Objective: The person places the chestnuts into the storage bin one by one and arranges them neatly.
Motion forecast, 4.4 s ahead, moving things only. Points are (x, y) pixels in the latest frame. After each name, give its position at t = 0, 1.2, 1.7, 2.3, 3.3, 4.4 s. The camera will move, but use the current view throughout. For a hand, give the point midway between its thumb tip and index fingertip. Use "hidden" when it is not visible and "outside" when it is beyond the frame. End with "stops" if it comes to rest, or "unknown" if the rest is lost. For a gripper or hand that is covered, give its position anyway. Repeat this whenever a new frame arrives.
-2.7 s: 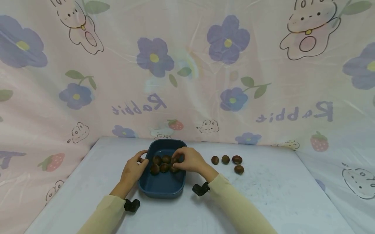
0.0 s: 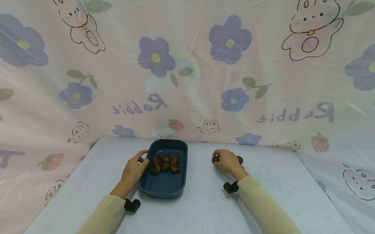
brown chestnut: (216, 160) (215, 160) (214, 160) (214, 159) (208, 158) (190, 160)
right hand: (216, 161) (217, 162) (217, 159) (216, 160) (209, 160) (190, 163)

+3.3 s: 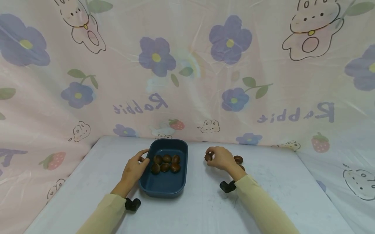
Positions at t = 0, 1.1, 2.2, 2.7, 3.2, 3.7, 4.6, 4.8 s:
brown chestnut: (209, 157) (190, 160) (168, 172) (161, 176) (158, 177) stops
right hand: (209, 160) (191, 163) (166, 176) (160, 179) stops

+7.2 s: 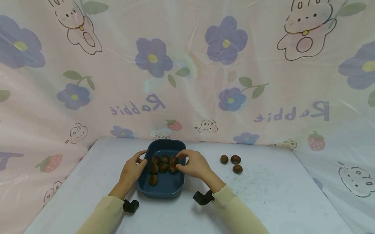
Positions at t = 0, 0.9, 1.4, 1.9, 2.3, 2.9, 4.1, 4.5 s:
right hand: (178, 163) (197, 162) (207, 162) (224, 163) (234, 165) (238, 168) (238, 169) (234, 166)

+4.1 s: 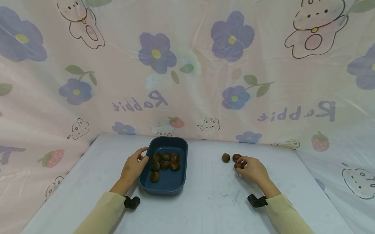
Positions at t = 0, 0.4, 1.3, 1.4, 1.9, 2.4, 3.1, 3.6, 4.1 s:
brown chestnut: (239, 166) (236, 165) (223, 162) (222, 162) (214, 162) (204, 162) (188, 163) (180, 164) (173, 167)
right hand: (240, 168) (236, 165) (223, 164) (222, 164) (215, 164) (205, 164) (187, 165) (179, 168) (172, 170)

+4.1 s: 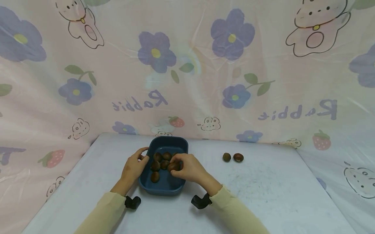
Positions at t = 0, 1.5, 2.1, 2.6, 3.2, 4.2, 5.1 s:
brown chestnut: (173, 167) (164, 172) stops
right hand: (172, 170) (163, 173) (164, 175) (163, 174) (164, 175) (168, 165) (188, 160)

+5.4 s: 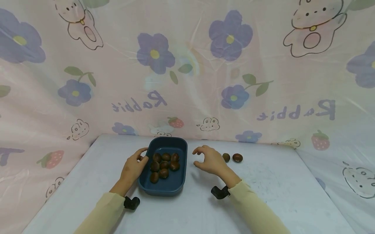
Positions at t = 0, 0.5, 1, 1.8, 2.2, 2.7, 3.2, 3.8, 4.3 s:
brown chestnut: (226, 157) (226, 157) (226, 157) (226, 157) (225, 157) (225, 157) (224, 157) (218, 156) (211, 155)
right hand: (195, 160) (209, 161) (219, 159) (227, 159) (227, 159) (227, 158) (225, 159) (220, 157) (212, 157)

